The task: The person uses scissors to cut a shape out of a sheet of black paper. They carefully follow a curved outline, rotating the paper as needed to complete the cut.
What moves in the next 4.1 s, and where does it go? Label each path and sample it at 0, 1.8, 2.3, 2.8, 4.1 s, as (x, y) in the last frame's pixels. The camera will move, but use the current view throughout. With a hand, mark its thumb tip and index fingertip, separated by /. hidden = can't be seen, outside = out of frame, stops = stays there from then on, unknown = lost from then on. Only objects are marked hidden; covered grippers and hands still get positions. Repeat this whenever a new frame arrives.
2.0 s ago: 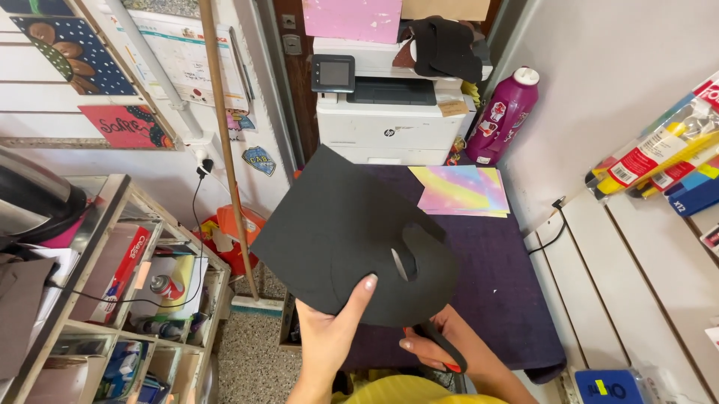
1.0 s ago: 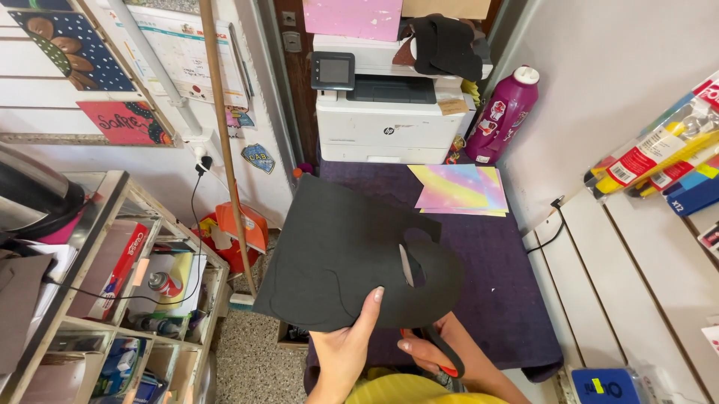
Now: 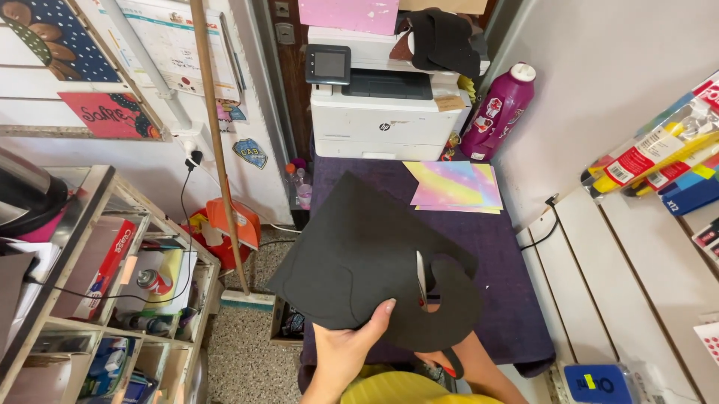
black paper sheet: (371, 260) (388, 263) (398, 265) (399, 267) (397, 281)
scissors with black and red handles: (428, 307) hidden hidden hidden (450, 302)
left hand: (390, 303)/(369, 277) (390, 294)/(387, 285) (399, 294)/(397, 295) (398, 297)/(392, 302) (390, 317)/(376, 321)

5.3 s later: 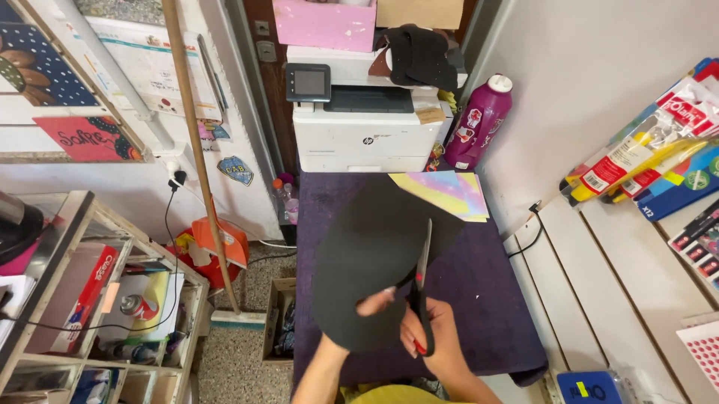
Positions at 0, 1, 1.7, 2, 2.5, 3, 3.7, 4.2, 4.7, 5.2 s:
black paper sheet: (368, 256) (345, 308) (328, 292) (275, 325) (246, 366) (230, 386) (229, 383) (182, 396) (181, 373) (176, 356)
scissors with black and red handles: (420, 283) (419, 312) (402, 306) (357, 320) (329, 340) (310, 344) (327, 337) (312, 345) (313, 366) (308, 343)
left hand: (372, 274)/(375, 268) (393, 304)/(386, 292) (366, 293)/(344, 278) (315, 314)/(277, 305) (298, 342)/(285, 335) (285, 357)/(276, 348) (291, 366)/(276, 348) (249, 357)/(226, 361) (249, 368)/(212, 403) (250, 341)/(239, 352)
right hand: (400, 309)/(406, 328) (385, 335)/(401, 358) (375, 332)/(388, 347) (342, 352)/(328, 343) (316, 375)/(308, 378) (298, 387)/(318, 388) (311, 380)/(343, 385) (303, 380)/(332, 382) outside (293, 389)/(334, 400)

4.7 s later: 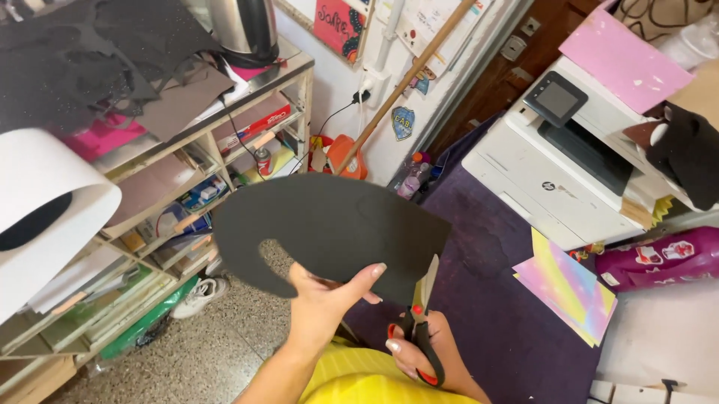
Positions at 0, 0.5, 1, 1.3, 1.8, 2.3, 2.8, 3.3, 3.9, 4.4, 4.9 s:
black paper sheet: (331, 230) (348, 217) (572, 203) (700, 250) (635, 284) (557, 281) (555, 276) (564, 282) (559, 282) (552, 291) (552, 270)
scissors with black and red handles: (418, 313) (426, 294) (592, 323) (677, 389) (626, 399) (601, 391) (594, 389) (601, 385) (597, 382) (585, 390) (599, 379)
left hand: (380, 270)/(326, 269) (403, 253)/(385, 253) (608, 269)/(597, 263) outside (669, 348)/(645, 341) (589, 347)/(574, 311) (588, 342)/(575, 308) (589, 344)/(575, 322) (586, 349)/(575, 323) (580, 355)/(530, 305) (576, 335)/(551, 336)
right hand: (384, 335)/(401, 357) (391, 314)/(412, 352) (534, 314)/(536, 360) (603, 360)/outside (575, 386)/outside (554, 390)/outside (551, 386)/outside (555, 386)/outside (552, 373)/outside (545, 365)/(540, 397) (552, 377)/outside

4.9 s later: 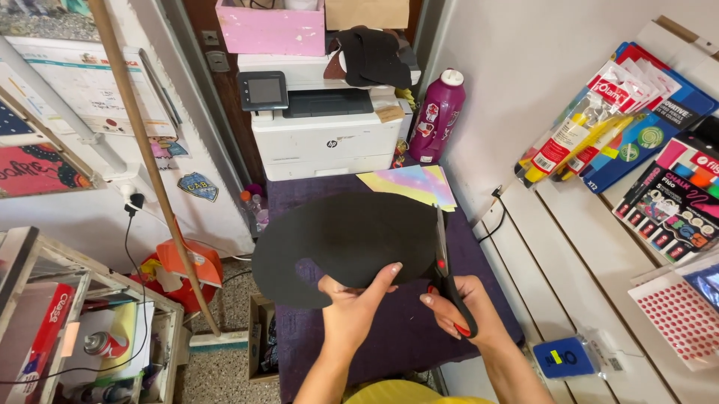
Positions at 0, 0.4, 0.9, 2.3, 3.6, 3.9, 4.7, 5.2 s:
black paper sheet: (348, 238) (329, 215) (330, 218) (346, 220) (364, 210) (373, 212) (375, 207) (381, 201)
scissors with black and red handles: (442, 267) (431, 270) (429, 283) (435, 293) (409, 302) (415, 302) stops
left hand: (398, 266)/(390, 280) (365, 258)/(362, 264) (377, 265)/(364, 261) (377, 278)/(366, 269) (392, 269)/(378, 256) (401, 277)/(385, 263) (395, 280)/(383, 273) (388, 278)/(377, 280)
right hand: (421, 296)/(447, 320) (411, 300)/(440, 324) (407, 310)/(432, 330) (413, 321)/(443, 345) (383, 324)/(405, 352) (389, 326)/(410, 353) (390, 327)/(419, 354) (392, 324)/(422, 349)

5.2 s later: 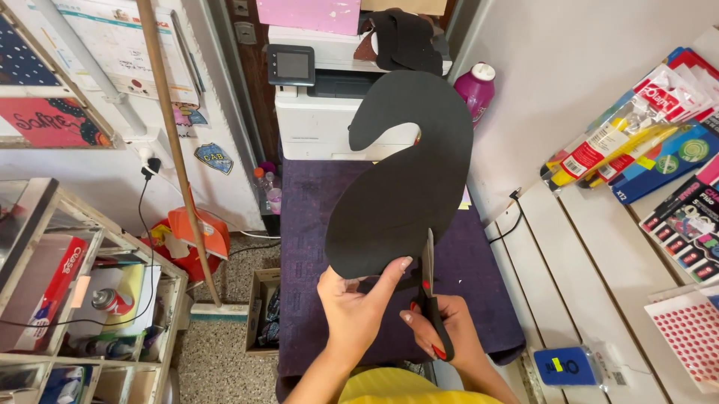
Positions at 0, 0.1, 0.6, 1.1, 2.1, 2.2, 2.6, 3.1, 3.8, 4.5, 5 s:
black paper sheet: (407, 185) (408, 184) (414, 179) (406, 183) (421, 208) (422, 208) (429, 209) (451, 219) (445, 232) (447, 240) (441, 241)
scissors with black and red handles: (428, 288) (427, 288) (430, 288) (428, 288) (432, 294) stops
left hand: (406, 263)/(395, 264) (407, 263)/(395, 264) (409, 261)/(398, 262) (411, 262)/(398, 257) (412, 273)/(402, 280) (412, 273)/(401, 281) (410, 275)/(396, 276) (398, 268)/(359, 227) (414, 273)/(387, 223) (417, 280)/(390, 230) (397, 266)/(393, 282)
right hand: (401, 311)/(429, 338) (402, 311)/(430, 339) (403, 309)/(431, 338) (402, 311)/(428, 338) (411, 319)/(443, 339) (412, 319)/(445, 340) (418, 319)/(456, 338) (423, 320)/(463, 334) (427, 331)/(457, 340) (435, 335)/(469, 342) (428, 337)/(461, 340)

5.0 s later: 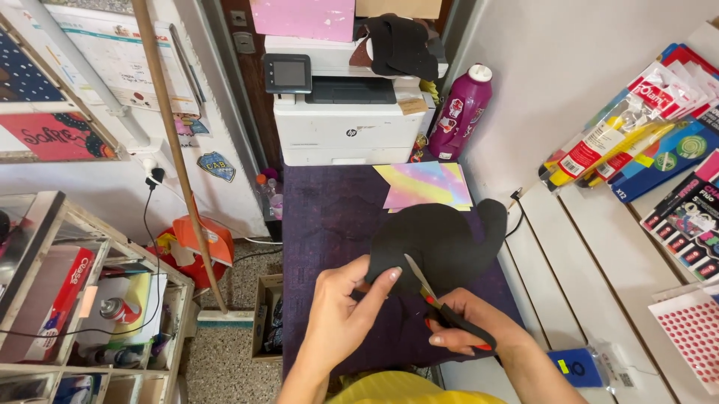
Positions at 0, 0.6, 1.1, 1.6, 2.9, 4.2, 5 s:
black paper sheet: (436, 245) (450, 264) (452, 268) (431, 257) (400, 247) (400, 223) (394, 222)
scissors with black and red handles: (433, 301) (426, 301) (423, 304) (419, 311) (419, 317) stops
left hand: (393, 271)/(388, 287) (388, 280)/(379, 299) (385, 282)/(384, 297) (387, 281)/(385, 302) (381, 280)/(384, 289) (379, 283)/(384, 280) (376, 276)/(379, 274)
right hand: (427, 341)/(460, 344) (430, 336)/(425, 323) (426, 340)/(426, 335) (409, 344)/(441, 352) (400, 342)/(431, 355) (393, 334)/(423, 347) (392, 335)/(420, 345)

